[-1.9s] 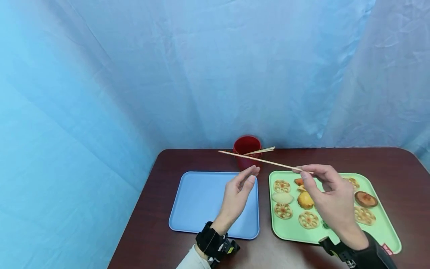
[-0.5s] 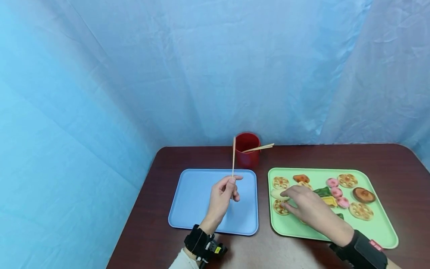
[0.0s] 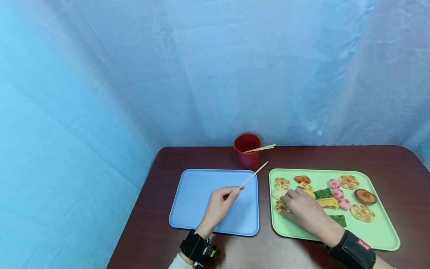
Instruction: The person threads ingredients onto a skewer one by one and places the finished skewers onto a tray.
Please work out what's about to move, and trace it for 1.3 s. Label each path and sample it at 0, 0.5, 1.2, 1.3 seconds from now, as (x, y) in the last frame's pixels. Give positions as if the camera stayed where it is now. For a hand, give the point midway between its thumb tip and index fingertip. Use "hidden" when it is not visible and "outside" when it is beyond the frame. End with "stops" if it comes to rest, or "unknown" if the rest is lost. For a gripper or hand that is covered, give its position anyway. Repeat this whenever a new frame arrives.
bamboo skewer: (246, 182) (246, 185) (247, 191) (247, 191)
lotus root slice: (282, 207) (283, 209) (288, 193) (291, 187)
right hand: (282, 207) (282, 209) (287, 191) (291, 184)

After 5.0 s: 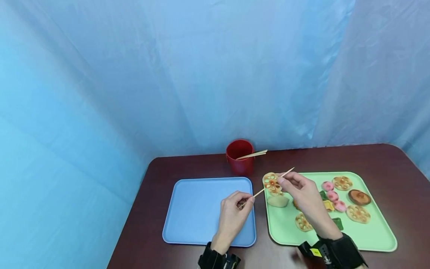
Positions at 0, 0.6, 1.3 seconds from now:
lotus root slice: (273, 183) (261, 191) (256, 189)
right hand: (279, 178) (266, 187) (280, 183)

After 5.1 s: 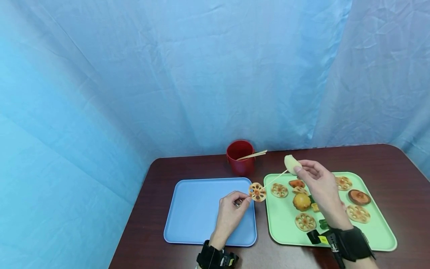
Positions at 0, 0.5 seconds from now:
pale oval food slice: (293, 165) (282, 171)
right hand: (297, 165) (289, 170)

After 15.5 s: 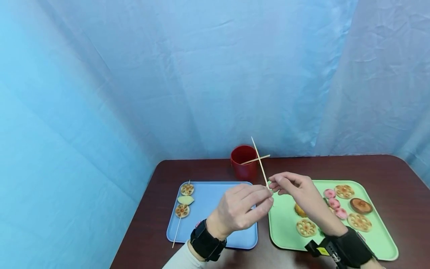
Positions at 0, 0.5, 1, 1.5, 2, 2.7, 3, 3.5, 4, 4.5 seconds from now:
bamboo skewer: (261, 164) (269, 173) (275, 177) (280, 172) (278, 171) (262, 180) (257, 181) (253, 182) stops
lotus root slice: (306, 228) (306, 228) (306, 228) (306, 228) (306, 228) (306, 228) (306, 228) (303, 228) (303, 229) (304, 208)
left hand: (274, 200) (276, 217) (274, 203) (274, 191) (272, 190) (255, 192) (251, 192) (247, 193) stops
right hand: (274, 178) (266, 168) (274, 164) (280, 166) (280, 171) (286, 202) (291, 217) (297, 228) (300, 229) (295, 208)

